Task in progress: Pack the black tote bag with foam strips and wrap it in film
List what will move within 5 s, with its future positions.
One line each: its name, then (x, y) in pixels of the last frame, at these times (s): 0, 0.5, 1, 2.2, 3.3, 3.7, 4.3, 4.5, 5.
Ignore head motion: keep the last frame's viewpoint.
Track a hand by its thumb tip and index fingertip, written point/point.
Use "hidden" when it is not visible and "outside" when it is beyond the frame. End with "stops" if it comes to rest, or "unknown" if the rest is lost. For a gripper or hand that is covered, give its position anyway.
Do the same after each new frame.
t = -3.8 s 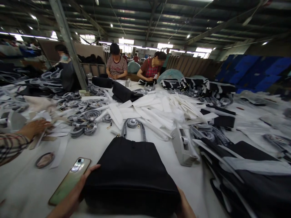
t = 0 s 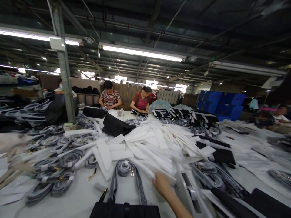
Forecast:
black tote bag: (125, 211) (125, 211) (125, 211) (125, 211) outside outside outside outside outside
white foam roll wrapped in film: (154, 167) (175, 119) (158, 165) outside outside outside outside outside outside
right hand: (155, 177)/(155, 176) (181, 139)/(183, 141) (194, 185)/(196, 187) outside outside outside outside outside outside

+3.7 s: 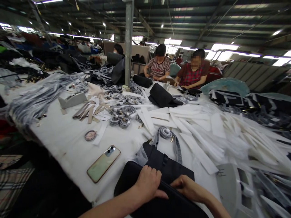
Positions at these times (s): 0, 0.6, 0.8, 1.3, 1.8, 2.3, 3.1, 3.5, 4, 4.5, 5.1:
black tote bag: (159, 188) (154, 200) (153, 198) (158, 198) (160, 188) (158, 181) (159, 181) (158, 181) (157, 183) (157, 184) (151, 195)
white foam roll wrapped in film: (141, 156) (142, 159) (142, 159) (237, 216) (141, 155) (142, 157) (116, 151) (129, 156) (125, 160) (122, 164) outside
left hand: (171, 201)/(157, 178) (168, 189)/(155, 181) (168, 189)/(154, 181) (170, 188)/(154, 178) (157, 171)/(154, 172) (143, 145)/(140, 141) (93, 127)/(88, 123) (135, 154)/(130, 156) (129, 162)/(133, 166) (135, 162)/(131, 164) (155, 199)/(155, 182)
right hand: (173, 192)/(173, 198) (207, 214)/(195, 208) outside outside (156, 181)/(161, 178) (155, 178)/(161, 180) (155, 178)/(160, 179) (156, 177)/(162, 182) (156, 178)/(162, 183) (156, 178)/(162, 183) (174, 191)/(174, 189)

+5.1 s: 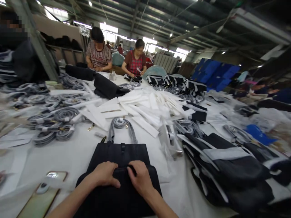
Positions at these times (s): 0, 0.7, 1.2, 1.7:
white foam roll wrapped in film: (164, 173) (165, 178) (171, 181) hidden
left hand: (118, 184)/(117, 169) (117, 181)/(114, 174) stops
right hand: (131, 166)/(132, 163) (172, 177)/(180, 184) (197, 181)/(189, 179) (166, 171)/(166, 160)

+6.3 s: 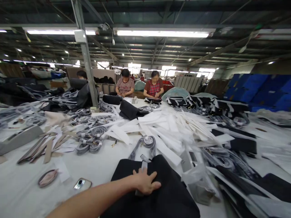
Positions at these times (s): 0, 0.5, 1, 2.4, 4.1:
black tote bag: (150, 191) (139, 190) (130, 203) (127, 181) (106, 174)
left hand: (163, 183)/(158, 171) (154, 198)/(151, 182) (154, 208)/(150, 187) (141, 177)/(139, 172) (92, 195)/(91, 205)

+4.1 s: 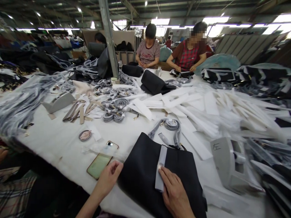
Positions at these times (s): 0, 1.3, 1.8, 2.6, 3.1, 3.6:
black tote bag: (161, 176) (186, 143) (186, 143) (123, 176) (124, 161) (133, 161)
flat white foam strip: (143, 109) hidden (139, 111) (113, 146) (123, 143) (140, 145)

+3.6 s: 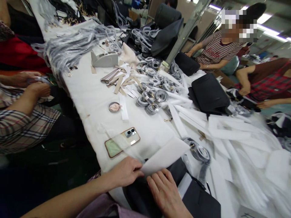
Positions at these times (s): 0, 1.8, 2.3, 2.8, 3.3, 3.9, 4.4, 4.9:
black tote bag: (175, 194) (177, 188) (168, 164) (168, 164) (168, 164) (157, 184) (154, 177) (160, 186)
flat white foam strip: (165, 156) (158, 154) (158, 154) (158, 154) hidden hidden hidden hidden
flat white foam strip: (178, 121) (178, 121) (178, 119) (193, 176) outside outside outside outside
right hand: (150, 180)/(147, 183) (151, 155)/(153, 157) (181, 132)/(181, 129) (221, 172)/(218, 167) outside outside outside outside

